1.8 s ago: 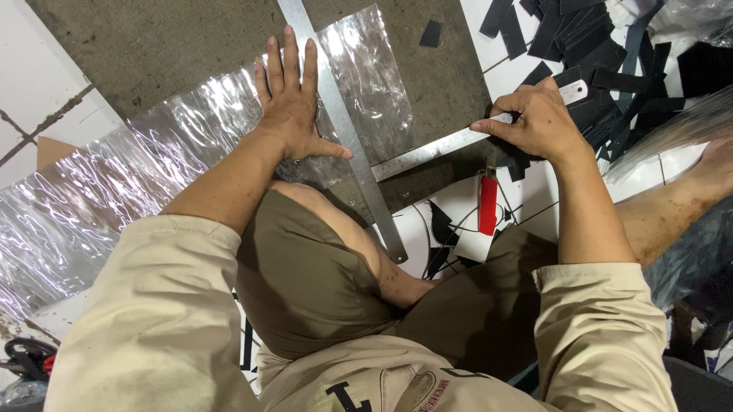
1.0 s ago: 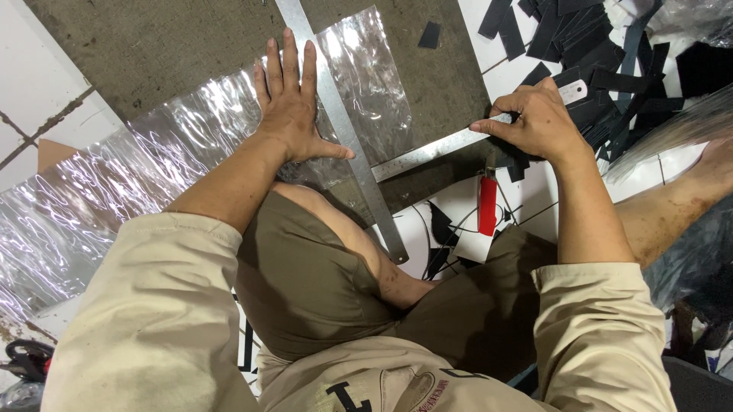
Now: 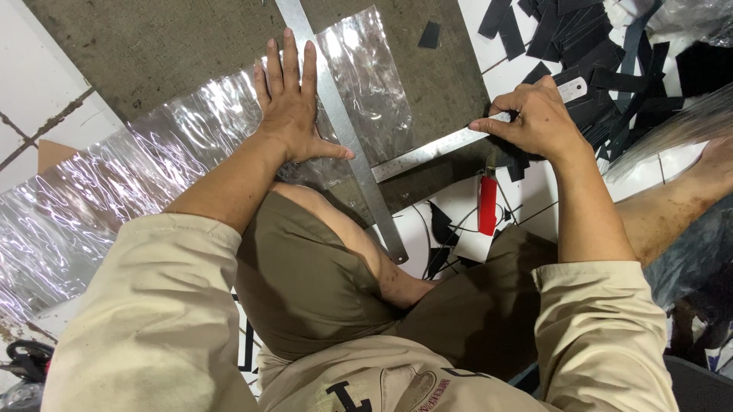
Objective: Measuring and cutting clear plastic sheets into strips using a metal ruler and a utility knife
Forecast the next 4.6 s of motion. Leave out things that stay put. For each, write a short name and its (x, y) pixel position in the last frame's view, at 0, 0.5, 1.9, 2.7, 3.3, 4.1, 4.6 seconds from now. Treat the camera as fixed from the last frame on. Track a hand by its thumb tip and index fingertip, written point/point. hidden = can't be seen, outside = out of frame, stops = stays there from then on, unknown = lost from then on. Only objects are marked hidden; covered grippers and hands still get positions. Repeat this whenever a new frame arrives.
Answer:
short steel ruler: (479, 130) (453, 68) (412, 63) stops
red utility knife: (487, 203) (487, 203) (400, 58) (341, 68) (336, 75) (389, 202) (339, 62)
left hand: (349, 155)/(309, 44) (353, 152)/(311, 46) (346, 153)/(311, 64) stops
right hand: (473, 130)/(494, 121) (464, 119)/(469, 105) (395, 89)/(397, 49) (350, 92)/(335, 55) (346, 102)/(331, 61) (401, 226)/(392, 187) (345, 83)/(332, 48)

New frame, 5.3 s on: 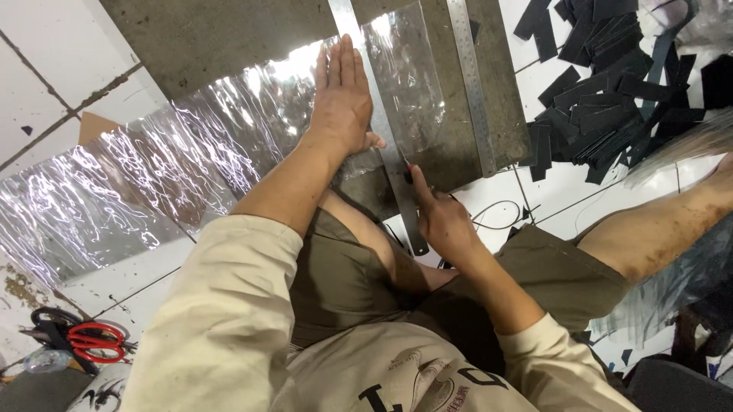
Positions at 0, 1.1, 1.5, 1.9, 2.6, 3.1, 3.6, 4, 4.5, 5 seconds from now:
red utility knife: (412, 181) (394, 115) (413, 185) (431, 124) (392, 110) (428, 167) (372, 44) (413, 178) (389, 61) (389, 104)
right hand: (422, 209)/(417, 166) (393, 134)/(394, 91) (420, 215)/(416, 171) (430, 145)/(431, 107) (401, 129)/(396, 90) (442, 202)/(427, 155) (384, 75)/(370, 40) (429, 203)/(415, 157) (395, 85)/(386, 41) (404, 135)/(388, 87)

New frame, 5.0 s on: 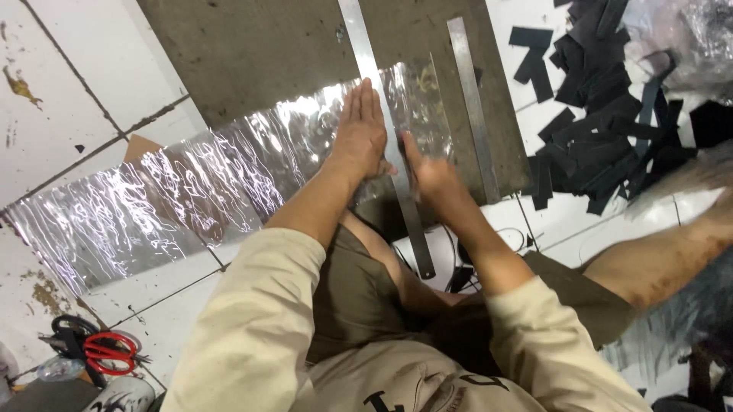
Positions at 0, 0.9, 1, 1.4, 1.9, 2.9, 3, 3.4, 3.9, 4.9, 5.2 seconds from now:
red utility knife: (404, 147) (387, 97) (395, 120) (427, 204) (385, 87) (458, 149) (448, 139) (541, 67) (589, 52) hidden hidden
small clear plastic strip: hidden hidden hidden hidden hidden (415, 117) (410, 115) (457, 52) outside outside outside
right hand: (419, 175)/(404, 131) (398, 126)/(387, 87) (404, 146)/(391, 109) (442, 235)/(425, 198) (394, 117)/(384, 79) (445, 165)/(454, 162) (435, 158)/(443, 151) (496, 92)/(516, 85) (563, 78)/(581, 75) outside outside

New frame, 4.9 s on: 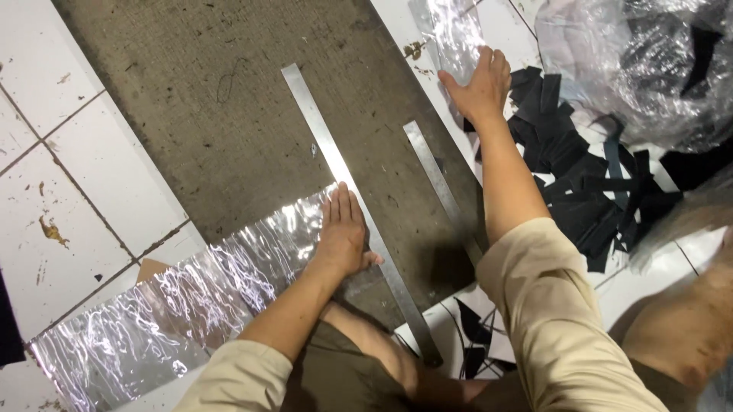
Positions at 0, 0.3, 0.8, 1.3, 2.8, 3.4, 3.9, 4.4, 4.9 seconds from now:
long steel ruler: (359, 207) (359, 207) (359, 207) (360, 190) (365, 192) (374, 174) (368, 194) (367, 218) (359, 220)
long clear plastic sheet: (206, 298) (206, 298) (206, 298) (206, 298) (249, 288) (254, 292) stops
small clear plastic strip: (455, 40) (448, 36) (447, 38) (449, 134) stops
left hand: (380, 261)/(351, 191) (378, 261)/(353, 193) (378, 264)/(353, 193) (381, 254)/(354, 182) (252, 246)/(225, 241) (378, 244)/(360, 195) (372, 255)/(351, 201) (373, 264)/(365, 202) (381, 269)/(354, 203)
right hand: (442, 75)/(482, 49) (446, 75)/(477, 35) (446, 90)/(471, 49) (387, 309)/(402, 271) (419, 221)/(418, 223) (436, 211)/(440, 212) (432, 274)/(436, 251) (393, 303)/(404, 283) (437, 233)/(448, 226)

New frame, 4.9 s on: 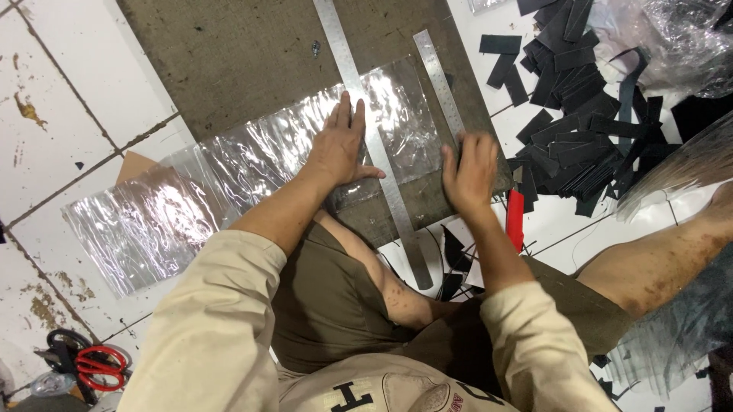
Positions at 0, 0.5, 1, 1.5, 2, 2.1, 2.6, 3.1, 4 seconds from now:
short steel ruler: (452, 117) (485, 131) (496, 144) (493, 145) (493, 142) (493, 140) (494, 140) (493, 140) (480, 63)
left hand: (384, 175)/(362, 101) (384, 188)/(360, 99) stops
right hand: (445, 146)/(458, 139) (487, 128)/(490, 130) (463, 152)/(487, 149) (462, 151)/(484, 151) (462, 149)/(485, 152) (462, 147)/(485, 151) (463, 147)/(485, 149) (463, 148)/(485, 150) (453, 71)/(478, 71)

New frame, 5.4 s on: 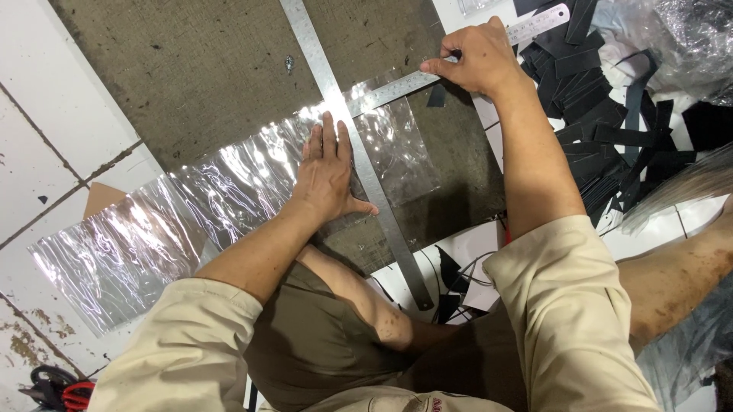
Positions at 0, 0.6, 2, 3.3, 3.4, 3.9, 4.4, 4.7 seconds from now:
short steel ruler: (458, 62) (459, 61) (451, 69) (492, 170) stops
right hand: (424, 69)/(450, 67) (424, 68)/(447, 64) (426, 71)/(452, 68) (456, 175)/(478, 171) stops

